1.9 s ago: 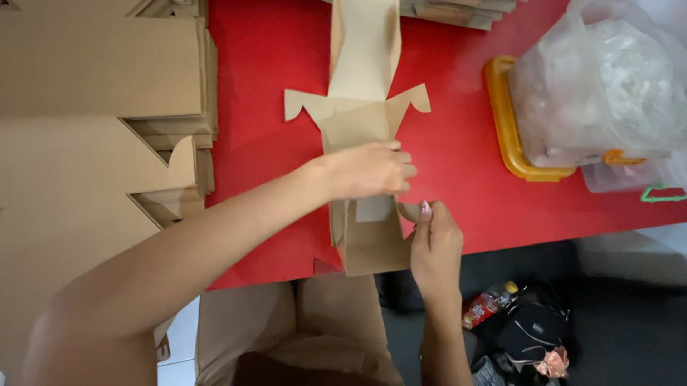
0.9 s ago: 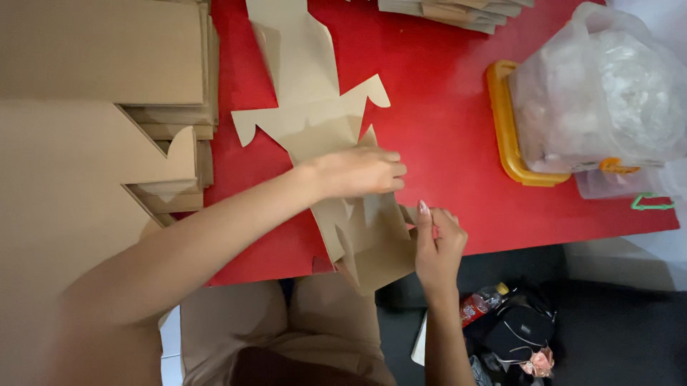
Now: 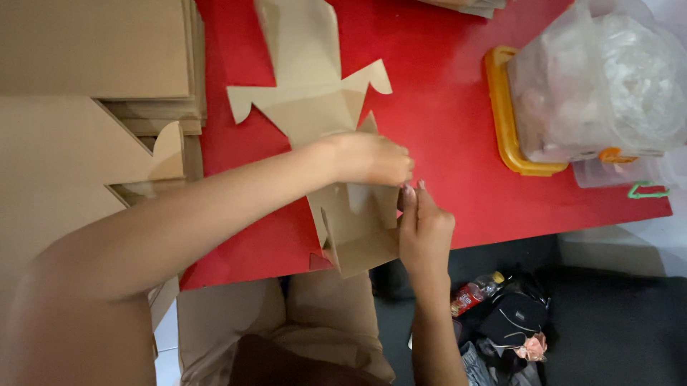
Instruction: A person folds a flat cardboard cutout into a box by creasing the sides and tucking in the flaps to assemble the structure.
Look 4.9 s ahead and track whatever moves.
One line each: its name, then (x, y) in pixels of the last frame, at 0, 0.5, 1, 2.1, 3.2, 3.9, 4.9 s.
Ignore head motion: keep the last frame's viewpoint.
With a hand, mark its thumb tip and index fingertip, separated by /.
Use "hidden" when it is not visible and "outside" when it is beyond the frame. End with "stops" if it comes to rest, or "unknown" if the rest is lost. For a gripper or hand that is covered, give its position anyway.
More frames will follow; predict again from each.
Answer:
brown cardboard box cutout: (338, 145) (335, 150) (312, 139) (490, 57) (215, 215) (206, 214) (207, 212)
left hand: (401, 171)/(381, 178) (362, 157)/(375, 165) (353, 162)/(347, 168) (563, 109)/(548, 120) (306, 147)/(313, 148) (314, 166)/(316, 170) (337, 175)/(321, 165)
right hand: (411, 190)/(402, 206) (401, 202)/(398, 207) (386, 191)/(386, 198) unknown

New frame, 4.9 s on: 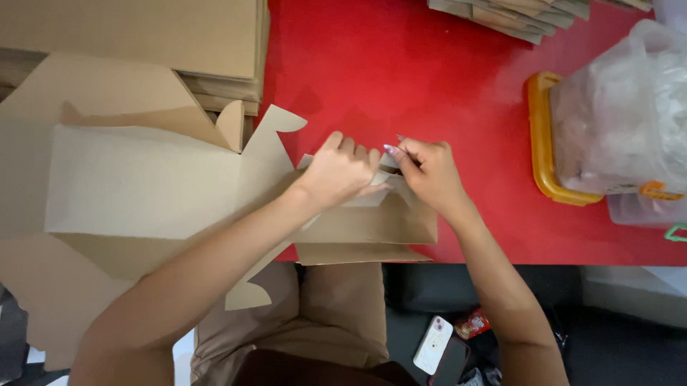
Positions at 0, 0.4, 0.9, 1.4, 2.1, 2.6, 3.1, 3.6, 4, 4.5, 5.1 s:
brown cardboard box cutout: (252, 193) (250, 194) (251, 194) (250, 197) (258, 206) (266, 202) (265, 201) (264, 198) (279, 200) (263, 213) (290, 180)
left hand: (376, 176)/(363, 164) (389, 176)/(368, 153) (391, 169)/(367, 151) (361, 176)/(364, 155) (357, 220)/(343, 227) (359, 237)/(356, 238) (371, 233)/(358, 235) (370, 243)/(358, 235) (258, 254)/(273, 234) (303, 255)/(306, 263) (333, 225)/(324, 231)
right hand: (392, 149)/(400, 167) (396, 152)/(403, 169) (392, 153)/(384, 153) (402, 204)/(393, 166) (448, 241)/(433, 241) (433, 233)/(423, 231) (410, 240)/(403, 243) (393, 233)/(398, 225) (385, 228)/(397, 221) (375, 230)/(375, 231) (368, 223)/(368, 233)

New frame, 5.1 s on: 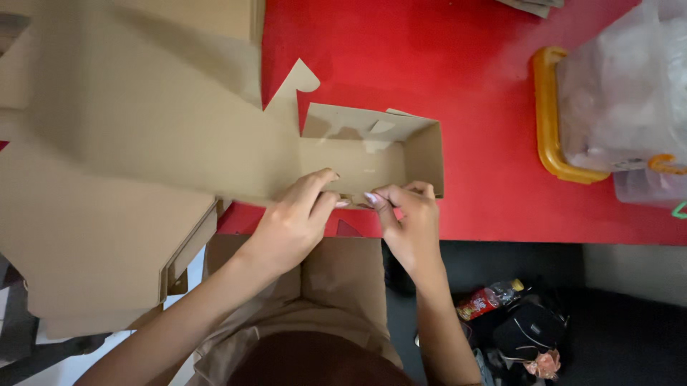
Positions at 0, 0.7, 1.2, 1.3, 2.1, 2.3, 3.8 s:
brown cardboard box cutout: (290, 150) (345, 148) (393, 185) (370, 183) (394, 128) (400, 137) (382, 127)
left hand: (334, 195)/(325, 201) (362, 199)/(369, 199) (346, 246)/(343, 225) (340, 225)/(320, 210) (341, 181)/(344, 180) (330, 189)/(326, 183) (311, 196)/(318, 190)
right hand: (370, 196)/(370, 205) (390, 194)/(380, 196) (429, 153)/(430, 130) (414, 159)/(412, 133) (403, 203)/(394, 192) (382, 216)/(393, 214) (364, 192)/(356, 166)

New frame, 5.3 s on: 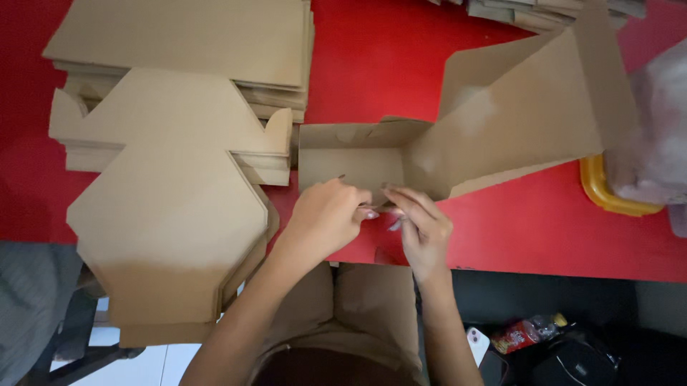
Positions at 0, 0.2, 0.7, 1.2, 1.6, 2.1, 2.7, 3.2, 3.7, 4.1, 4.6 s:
brown cardboard box cutout: (419, 155) (419, 154) (418, 154) (417, 158) (407, 169) (359, 165) (352, 166) (364, 167) (363, 167) (395, 233) (403, 225)
left hand: (365, 209)/(357, 218) (364, 213)/(361, 220) (363, 213)/(361, 217) (352, 217)/(350, 212) (349, 216)/(333, 218) (352, 212)/(338, 213) (344, 205)/(349, 195) (349, 203)/(355, 204) (349, 212)/(343, 205) (335, 203)/(343, 175) (384, 266)/(386, 192)
right hand: (396, 202)/(382, 193) (397, 197)/(387, 193) (393, 201)/(385, 200) (382, 223)/(385, 187) (550, 241)/(667, 175) (378, 223)/(392, 88) (381, 216)/(378, 108) (386, 207)/(379, 89) (403, 220)/(390, 112) (422, 282)/(416, 277) (408, 278)/(394, 272)

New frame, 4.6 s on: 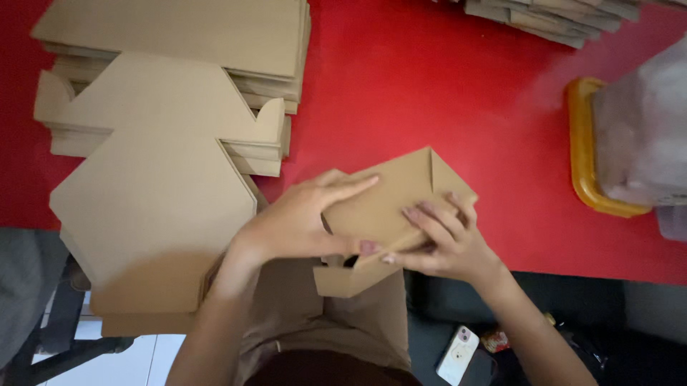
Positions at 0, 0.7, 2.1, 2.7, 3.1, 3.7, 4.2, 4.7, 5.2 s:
brown cardboard box cutout: (392, 214) (373, 176) (362, 226) (362, 233) (364, 233) (352, 227) (357, 215) (348, 222) (345, 218)
left hand: (371, 254)/(376, 181) (372, 246)/(334, 123) (346, 229)/(337, 139) (366, 246)/(352, 166) (367, 249)/(323, 139) (360, 255)/(322, 202) (367, 242)/(333, 181) (365, 256)/(330, 203) (351, 254)/(324, 218)
right hand: (396, 268)/(382, 263) (423, 231)/(422, 124) (382, 255)/(394, 189) (370, 256)/(403, 194) (381, 243)/(409, 186) (376, 243)/(379, 170) (394, 198)/(391, 144) (384, 199)/(379, 151) (368, 220)/(370, 152)

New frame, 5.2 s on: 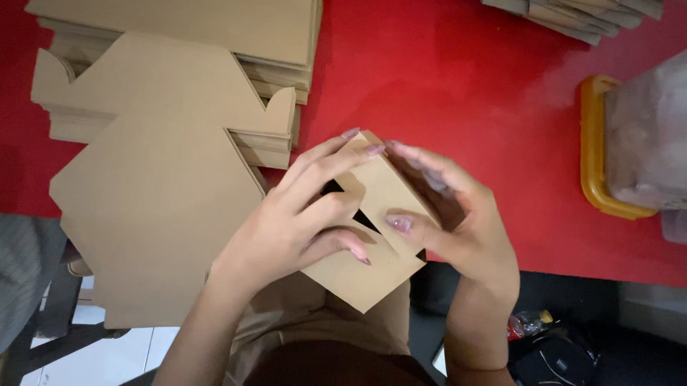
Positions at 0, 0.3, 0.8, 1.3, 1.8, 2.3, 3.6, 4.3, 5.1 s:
brown cardboard box cutout: (367, 220) (372, 219) (373, 218) (375, 216) (396, 171) (396, 184) (566, 111) (612, 81) (612, 81)
left hand: (374, 257)/(346, 219) (354, 236)/(348, 220) (354, 217)/(346, 207) (349, 192)/(343, 163) (360, 181)/(361, 155) (370, 163)/(355, 130) (418, 250)/(431, 212) (76, 226)/(21, 224) (130, 241)/(54, 245)
right hand: (390, 222)/(393, 152) (398, 211)/(399, 146) (400, 212)/(390, 161) (392, 284)/(370, 199) (383, 262)/(369, 257) (404, 195)/(434, 155) (545, 168)/(569, 138) (487, 145)/(502, 111) (215, 239)/(251, 174)

